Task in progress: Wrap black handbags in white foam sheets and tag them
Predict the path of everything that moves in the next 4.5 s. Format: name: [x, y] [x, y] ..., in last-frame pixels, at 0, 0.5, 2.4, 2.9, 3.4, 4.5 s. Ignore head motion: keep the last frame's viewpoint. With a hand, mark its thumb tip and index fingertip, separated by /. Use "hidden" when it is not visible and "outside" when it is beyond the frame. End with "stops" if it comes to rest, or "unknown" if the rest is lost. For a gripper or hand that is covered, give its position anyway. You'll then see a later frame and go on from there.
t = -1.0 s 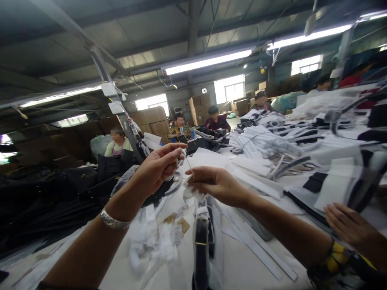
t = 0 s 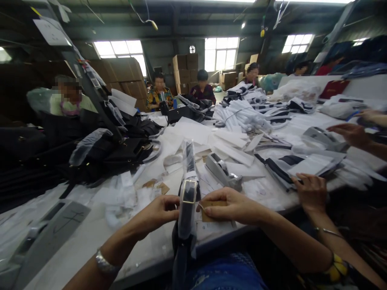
foam-wrapped black handbag with buckle strap: [186, 226] [182, 215] [182, 215] [182, 215] [182, 215] [177, 237]
brown hang tag with string: [212, 212] [204, 218] hidden [177, 232] [184, 237] [167, 264]
left hand: [190, 214]/[193, 213] [159, 218]/[159, 226] unknown

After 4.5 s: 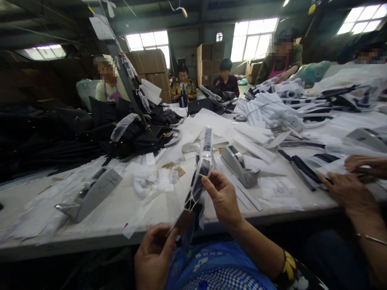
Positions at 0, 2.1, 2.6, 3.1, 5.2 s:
foam-wrapped black handbag with buckle strap: [197, 197] [269, 109] [350, 103] hidden hidden
brown hang tag with string: [183, 223] [228, 120] hidden hidden hidden
black handbag with gold clasp: [142, 139] [142, 139] [142, 139] [142, 139] [160, 160]
right hand: [203, 179]/[203, 176] [284, 120]/[278, 119] [332, 101]/[330, 104] [243, 135]/[237, 135] [193, 142]/[192, 145]

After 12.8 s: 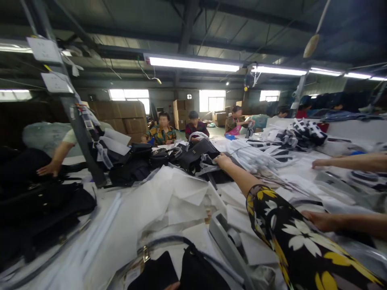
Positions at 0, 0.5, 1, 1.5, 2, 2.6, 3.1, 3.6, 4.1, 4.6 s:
coiled strap in plastic wrap: [209, 161] [207, 157] [193, 221] stops
thin white foam sheet: hidden hidden hidden hidden hidden hidden hidden [145, 219] [143, 212] outside
right hand: [212, 164]/[212, 160] [209, 165]/[209, 162] outside/[210, 279] outside outside outside outside [150, 241]/[155, 238] [130, 226]/[137, 220] outside

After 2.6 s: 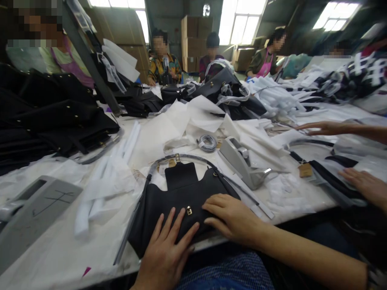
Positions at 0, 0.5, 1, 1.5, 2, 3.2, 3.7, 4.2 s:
thin white foam sheet: hidden hidden [168, 131] [165, 129] [179, 167] [187, 201] [185, 204] [185, 203]
left hand: [184, 241]/[199, 224] [175, 233]/[195, 225] [177, 229]/[196, 222] [187, 228]/[198, 222] [184, 238]/[198, 222] [195, 231]/[198, 212] [185, 223]/[187, 211] [184, 224]/[187, 212]
right hand: [206, 222]/[200, 210] [181, 209]/[190, 208] [174, 145]/[177, 146] [155, 137]/[159, 136] [198, 186]/[175, 183] [211, 233]/[188, 217] [202, 218]/[189, 209] [203, 221]/[189, 213]

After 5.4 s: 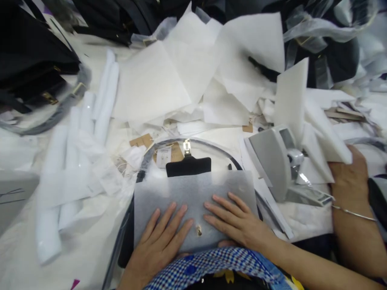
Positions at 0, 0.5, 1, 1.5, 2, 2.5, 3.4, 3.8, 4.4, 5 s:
thin white foam sheet: [195, 208] [195, 207] [195, 207] [199, 217] [194, 215] [196, 222] [194, 227] [200, 215] [202, 221] [200, 215]
rectangular white foam pad: [291, 101] [291, 101] [291, 101] [291, 101] [291, 101] [291, 101] [291, 101] [294, 100] [362, 77] [179, 198]
left hand: [185, 244]/[190, 221] [183, 240]/[191, 220] [183, 219]/[188, 200] [180, 219]/[181, 208] [174, 201]/[182, 192] [203, 252]/[200, 215] [195, 238]/[201, 219] [192, 234]/[203, 221] [197, 245]/[203, 220] [193, 251]/[190, 229]
right hand: [219, 245]/[205, 217] [198, 235]/[200, 233] [214, 214]/[210, 192] [220, 211]/[214, 199] [210, 190]/[194, 177] [212, 189]/[193, 179] [192, 222]/[185, 197] [331, 159]/[326, 138] outside [223, 231]/[197, 226]

